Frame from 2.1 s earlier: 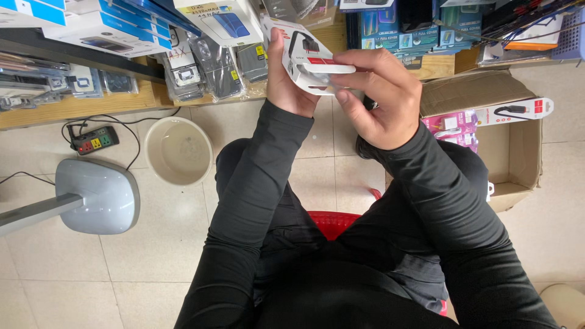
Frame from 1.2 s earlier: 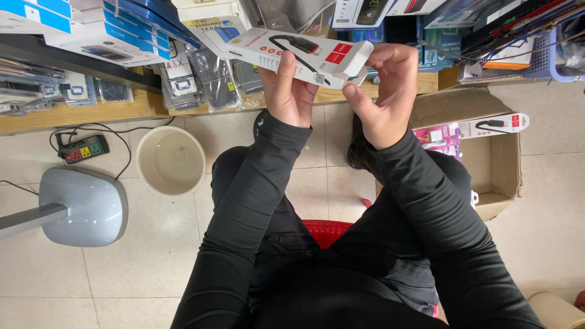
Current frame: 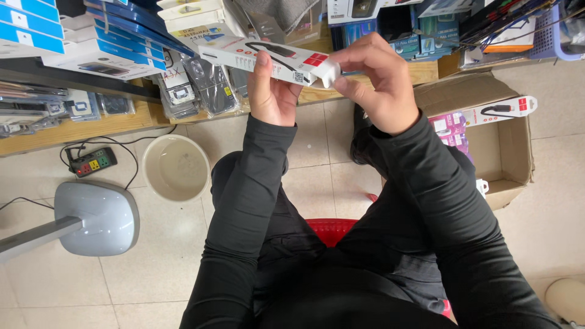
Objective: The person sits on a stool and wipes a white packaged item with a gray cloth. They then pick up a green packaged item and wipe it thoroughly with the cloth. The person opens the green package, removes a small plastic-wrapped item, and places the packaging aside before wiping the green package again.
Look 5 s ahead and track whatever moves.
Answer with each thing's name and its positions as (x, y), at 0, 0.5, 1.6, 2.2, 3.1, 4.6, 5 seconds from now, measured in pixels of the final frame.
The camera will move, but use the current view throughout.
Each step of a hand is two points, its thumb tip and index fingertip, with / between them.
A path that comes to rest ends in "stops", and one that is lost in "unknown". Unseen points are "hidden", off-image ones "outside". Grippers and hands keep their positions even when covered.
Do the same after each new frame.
white cable box with red logo: (270, 59) (296, 68) (297, 65) (303, 84) (358, 61) hidden hidden
left hand: (263, 55)/(270, 42) (281, 50)/(296, 54) (290, 53)/(293, 31) (285, 62)/(307, 66) (349, 104)/(356, 66) (339, 183)/(336, 164) (355, 187)/(347, 168)
right hand: (336, 79)/(330, 60) (325, 97)/(328, 85) (307, 110)/(317, 98) (300, 116)/(295, 91) (356, 78)/(373, 40) unknown

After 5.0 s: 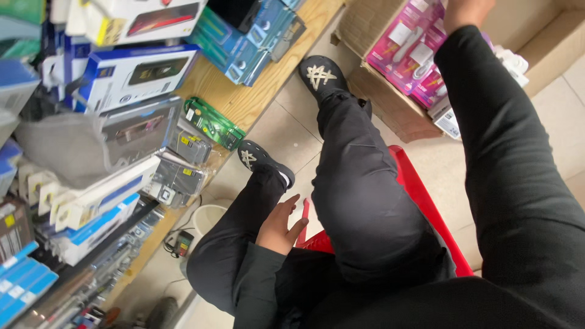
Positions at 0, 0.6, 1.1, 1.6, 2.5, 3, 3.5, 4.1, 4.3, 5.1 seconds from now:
gray cloth: (66, 151) (66, 151) (66, 151) (66, 151) (121, 204) (142, 192) (141, 209) (167, 208) (186, 219) (201, 210)
left hand: (309, 219)/(298, 196) (309, 218)/(300, 205) (214, 272)/(216, 268) (273, 205)/(277, 201) (164, 207)/(170, 184) (142, 199)/(128, 187) (143, 215)/(143, 196) (149, 217)/(103, 206) (179, 215)/(133, 199) (184, 219)/(185, 220)
right hand: outside (462, 123)/(463, 111) outside/(259, 320) (201, 312)/(210, 305) (131, 208)/(142, 201) (148, 181)/(163, 181) (180, 213)/(130, 208) (155, 197)/(178, 198) (165, 213)/(184, 208) (198, 211)/(213, 204)

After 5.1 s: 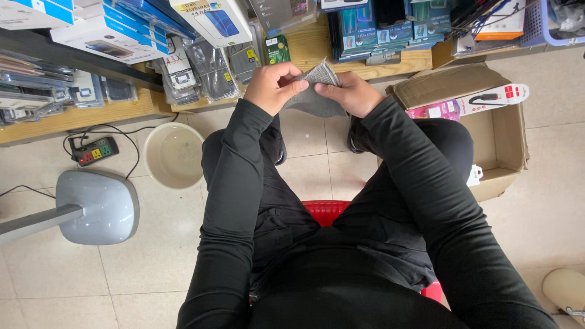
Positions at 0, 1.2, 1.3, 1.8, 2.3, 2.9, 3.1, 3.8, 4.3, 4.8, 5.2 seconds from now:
gray cloth: (317, 88) (359, 29) (368, 34) outside outside (287, 59) outside (285, 67) outside (395, 2) (401, 13)
green charging cable box: (277, 50) (287, 70) (309, 74) outside (333, 83) (288, 0) (332, 84) (265, 4) (362, 47) (349, 42) (350, 52)
left hand: (308, 82)/(301, 85) (305, 96)/(279, 79) (324, 100)/(294, 86) (352, 43)/outside (319, 46)/(332, 10) (290, 42)/(283, 10) (328, 58)/(339, 25) (249, 31)/(278, 12) (344, 68)/(355, 31) (331, 72)/(343, 28) (331, 78)/(345, 34)
right hand: (315, 87)/(316, 95) (369, 16)/(374, 40) (372, 21)/(388, 45) outside (324, 26)/outside (279, 113)/(274, 60) (338, 46)/outside (283, 112)/(275, 65) outside (413, 25)/outside (424, 41)/(378, 21)

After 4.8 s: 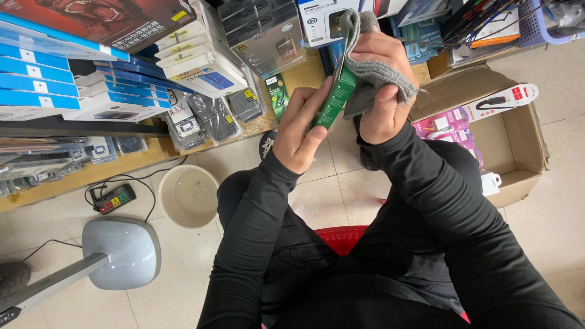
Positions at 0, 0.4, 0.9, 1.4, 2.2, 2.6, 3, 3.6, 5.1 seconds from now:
gray cloth: (370, 71) (379, 78) (347, 93) (377, 79) (362, 95) (363, 93) (362, 93) (347, 91) (363, 57)
green charging cable box: (335, 91) (338, 101) (337, 100) (335, 99) (327, 129) (328, 131) (328, 128) (317, 122) (323, 126)
left hand: (320, 129)/(327, 81) (321, 134)/(329, 87) (324, 121)/(335, 82) (331, 132)/(335, 86) (333, 141)/(331, 84) (333, 143)/(332, 86) (332, 142)/(329, 85) (322, 130)/(321, 76) (317, 125)/(319, 75)
right hand: (393, 93)/(351, 62) (406, 104)/(359, 80) (373, 148)/(331, 114) (405, 73)/(356, 70) (371, 100)/(345, 98) (370, 91)/(347, 92) (372, 80)/(346, 88) (371, 110)/(331, 92) (377, 66)/(336, 44)

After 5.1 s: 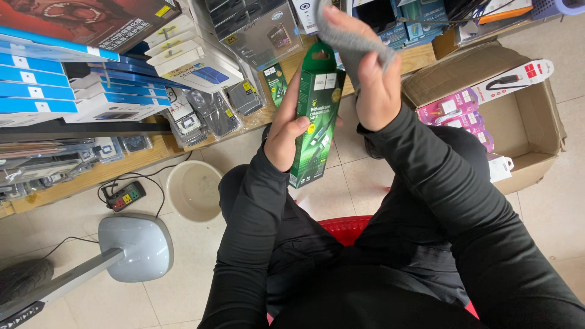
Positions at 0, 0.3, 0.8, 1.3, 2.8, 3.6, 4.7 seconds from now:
gray cloth: (352, 41) (319, 67) (318, 73) (331, 66) (340, 60) (263, 91) (262, 132)
green charging cable box: (316, 117) (305, 132) (306, 134) (276, 108) (315, 112) (287, 128) (245, 78)
left hand: (308, 116)/(310, 62) (287, 120)/(306, 72) (295, 119)/(321, 75) (257, 105)/(261, 61) (319, 132)/(314, 69) (255, 75)/(244, 48) (232, 71)/(218, 47)
right hand: (366, 51)/(324, 29) (349, 75)/(307, 51) (340, 85)/(301, 54) (362, 41)/(335, 43) (353, 44)/(330, 59) (287, 139)/(264, 95) (296, 180)/(263, 140)

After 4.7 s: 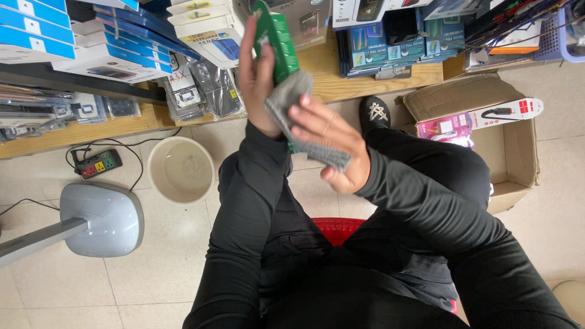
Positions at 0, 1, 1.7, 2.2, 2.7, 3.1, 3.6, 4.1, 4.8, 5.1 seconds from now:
gray cloth: (297, 119) (343, 104) (360, 48) (396, 38) (318, 84) (422, 20) (299, 123) (391, 46) (302, 136) (364, 77)
green charging cable box: (278, 59) (240, 63) (343, 38) (317, 51) (325, 34) (377, 83) (267, 46) (350, 86) (260, 43) (327, 60)
left hand: (268, 49)/(255, 21) (209, 44)/(236, 24) (327, 74)/(348, 49) (286, 57)/(322, 34) (312, 69)/(324, 45) (370, 108)/(374, 71) (255, 47)/(237, 15) (348, 90)/(334, 40) (244, 45)/(224, 20) (324, 75)/(298, 26)
right hand: (326, 174)/(294, 128) (382, 92)/(357, 91) (331, 112)/(344, 46) (419, 49)/(394, 9) (314, 126)/(317, 70) (428, 23)/outside (312, 159)/(297, 107) (401, 72)/(410, 7) (314, 166)/(292, 120) (370, 110)/(356, 59)

